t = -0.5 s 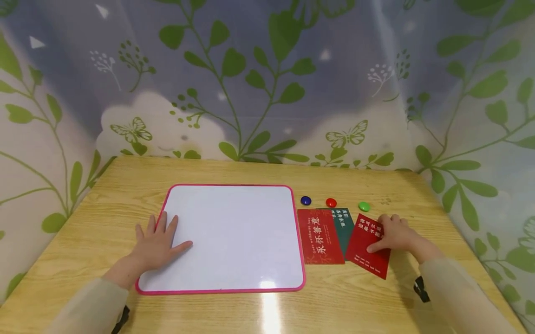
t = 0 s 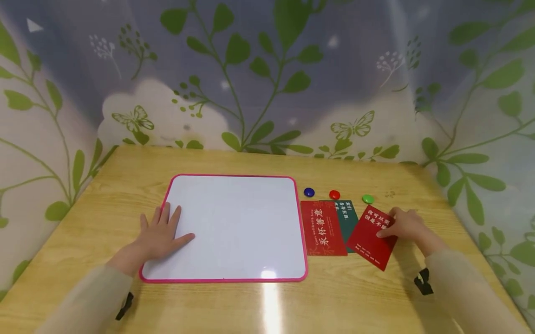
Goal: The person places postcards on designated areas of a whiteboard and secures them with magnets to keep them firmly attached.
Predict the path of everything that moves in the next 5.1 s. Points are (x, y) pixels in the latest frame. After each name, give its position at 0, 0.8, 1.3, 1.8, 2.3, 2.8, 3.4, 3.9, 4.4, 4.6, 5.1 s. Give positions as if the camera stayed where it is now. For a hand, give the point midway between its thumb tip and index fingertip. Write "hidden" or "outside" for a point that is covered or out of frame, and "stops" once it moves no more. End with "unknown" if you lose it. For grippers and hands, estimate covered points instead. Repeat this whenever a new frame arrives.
dark red postcard with two-line white heading: (374, 238) (374, 236) (380, 238) (366, 233) (340, 225) (314, 221) (287, 220) (280, 221) stops
right hand: (379, 223) (382, 219) (388, 219) (372, 210) (347, 202) (321, 196) (296, 195) (290, 196) (288, 197) (289, 198) (291, 188)

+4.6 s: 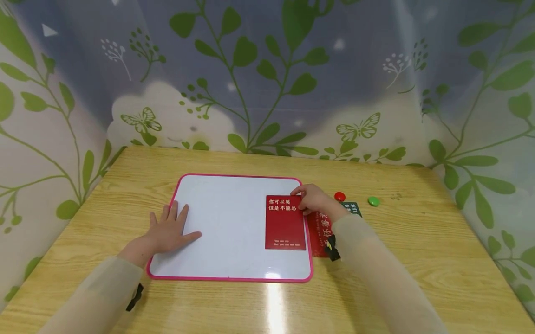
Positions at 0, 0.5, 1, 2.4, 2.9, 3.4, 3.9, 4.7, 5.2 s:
green round magnet: (374, 200) (374, 200) (374, 200) (374, 200) (373, 200) (372, 199) (361, 193) (336, 189) (315, 188)
right hand: (294, 199) (296, 189) (317, 187) (367, 196) (369, 199) (366, 199) (356, 194) (332, 188) (312, 188)

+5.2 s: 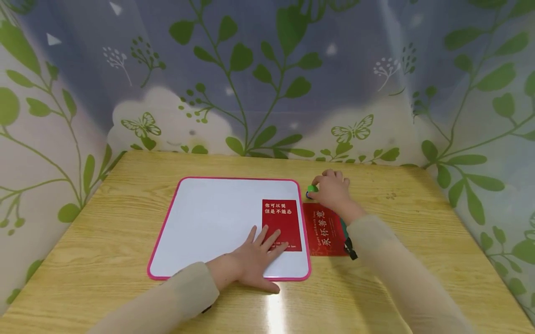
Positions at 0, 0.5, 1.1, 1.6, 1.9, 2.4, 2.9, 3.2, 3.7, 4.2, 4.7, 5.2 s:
green round magnet: (312, 188) (293, 189) (282, 196) (281, 198) stops
right hand: (309, 188) (291, 189) (281, 196) (279, 198) (279, 199) (278, 200) (299, 195) (313, 198) (320, 204) (326, 211) stops

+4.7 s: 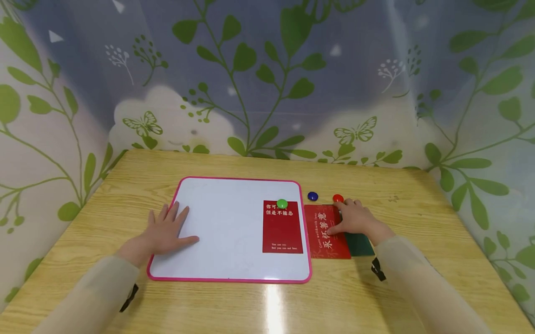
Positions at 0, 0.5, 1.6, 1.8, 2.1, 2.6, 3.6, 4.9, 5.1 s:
red postcard with large calligraphy: (327, 231) (327, 232) (332, 231) (332, 231) (332, 232) (338, 234) (268, 222) (239, 224) (239, 224)
right hand: (327, 215) (328, 215) (328, 214) (330, 213) (338, 209) (348, 207) (286, 196) (267, 192) (277, 188)

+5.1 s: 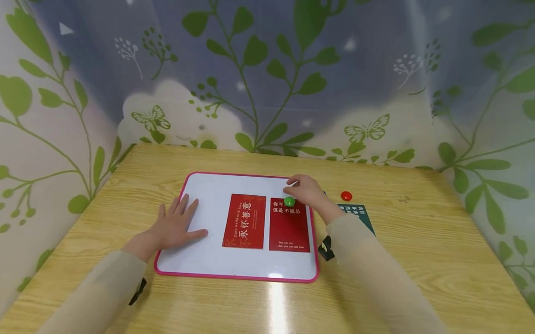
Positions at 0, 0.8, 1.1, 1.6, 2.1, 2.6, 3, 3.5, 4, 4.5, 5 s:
red round magnet: (346, 196) (346, 196) (346, 196) (346, 196) (346, 195) (345, 193) (330, 188) (296, 191) (261, 194) (252, 195) (249, 196)
right hand: (285, 186) (323, 184) (333, 185) (342, 190) (343, 194) (341, 193) (327, 189) (294, 192) (261, 193) (253, 193) (250, 194)

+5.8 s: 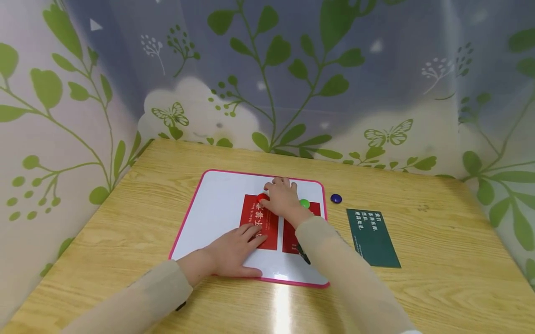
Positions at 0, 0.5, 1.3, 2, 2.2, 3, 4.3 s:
dark green postcard: (373, 238) (373, 238) (373, 238) (373, 238) (373, 238) (384, 237) (383, 238)
left hand: (265, 251) (263, 244) (224, 206) (213, 207) (213, 209) unknown
right hand: (264, 194) (274, 187) (318, 193) (351, 206) (358, 212) (375, 220) (381, 213)

